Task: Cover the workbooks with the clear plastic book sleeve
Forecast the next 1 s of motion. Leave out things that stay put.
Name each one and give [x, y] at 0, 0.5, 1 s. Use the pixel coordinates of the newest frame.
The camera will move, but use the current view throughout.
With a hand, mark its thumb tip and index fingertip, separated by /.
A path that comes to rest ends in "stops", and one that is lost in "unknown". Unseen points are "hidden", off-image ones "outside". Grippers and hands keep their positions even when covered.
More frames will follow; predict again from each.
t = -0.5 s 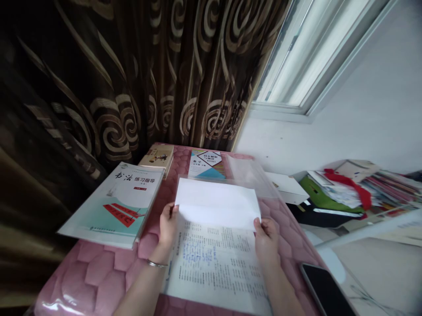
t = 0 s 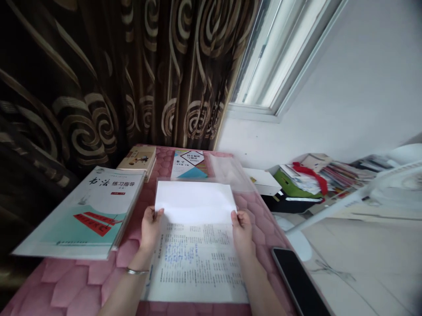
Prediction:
left hand: [164, 209]/[159, 211] [164, 212]/[159, 213] [186, 192]/[187, 183]

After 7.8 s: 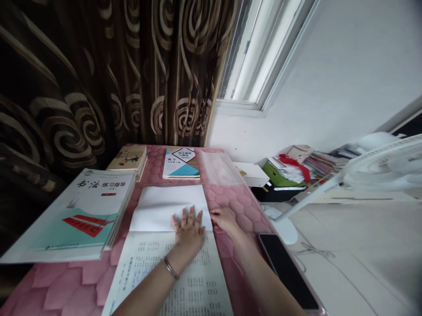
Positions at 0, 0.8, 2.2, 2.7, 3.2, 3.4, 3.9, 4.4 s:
tan and white Chinese workbook: [169, 237] [174, 238] [200, 247] [202, 246] [197, 245] stops
clear plastic book sleeve: [171, 187] [171, 187] [191, 193] [193, 193] [184, 193] stops
left hand: [200, 227]/[200, 212] [142, 227]/[140, 218] unknown

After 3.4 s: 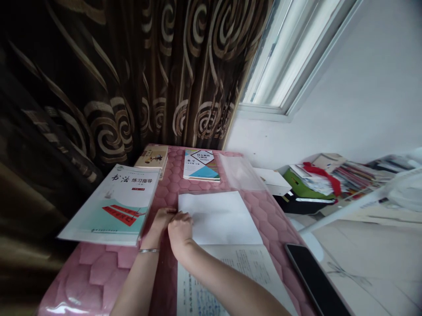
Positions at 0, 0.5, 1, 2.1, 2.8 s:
left hand: [178, 216]/[178, 213] [178, 220]/[178, 213] [178, 220]/[179, 215] [175, 214]/[174, 208] [198, 232]/[192, 215]
right hand: [180, 222]/[180, 218] [180, 224]/[183, 220] [184, 227]/[186, 218] [181, 242]/[180, 222] [231, 242]/[230, 226]

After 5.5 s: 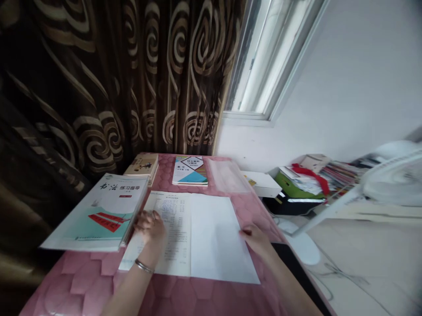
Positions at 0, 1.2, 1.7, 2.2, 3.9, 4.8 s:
tan and white Chinese workbook: [191, 235] [189, 233] [190, 232] [190, 232] [200, 235] [193, 236]
clear plastic book sleeve: [214, 235] [214, 233] [214, 233] [213, 233] [226, 234] [192, 236]
left hand: [159, 222]/[157, 212] [202, 256]/[201, 235] [252, 302]/[252, 273] [255, 307]/[256, 274] [150, 254]/[147, 242] [156, 260]/[166, 247]
right hand: [241, 231]/[243, 235] [230, 302]/[231, 270] [248, 272]/[244, 253] unknown

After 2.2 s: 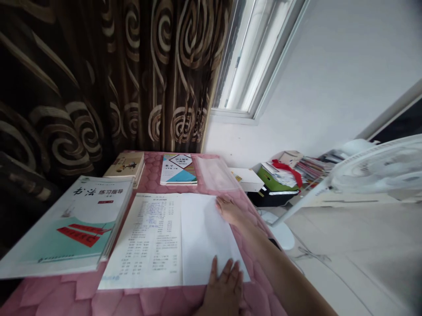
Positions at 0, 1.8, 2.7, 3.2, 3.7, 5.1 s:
tan and white Chinese workbook: [179, 237] [190, 239] [182, 241] [181, 240] [178, 244] [178, 243]
clear plastic book sleeve: [203, 235] [216, 236] [182, 242] [181, 241] [177, 245] [177, 244]
left hand: [246, 308]/[245, 274] [135, 269]/[131, 255] [141, 275]/[152, 258] [142, 273]/[150, 250] [165, 274]/[165, 248] [154, 270]/[157, 246]

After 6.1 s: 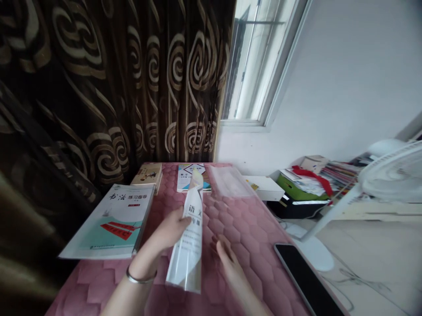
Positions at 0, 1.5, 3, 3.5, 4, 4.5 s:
tan and white Chinese workbook: hidden [194, 223] [195, 221] [195, 222] [201, 245] [197, 216]
clear plastic book sleeve: hidden [194, 223] [195, 221] [195, 222] [201, 245] [197, 216]
right hand: [220, 244]/[212, 236] [214, 223]/[210, 215] [224, 259]/[220, 257] [218, 250]/[220, 251] [224, 224]/[224, 220] [220, 218]/[220, 213]

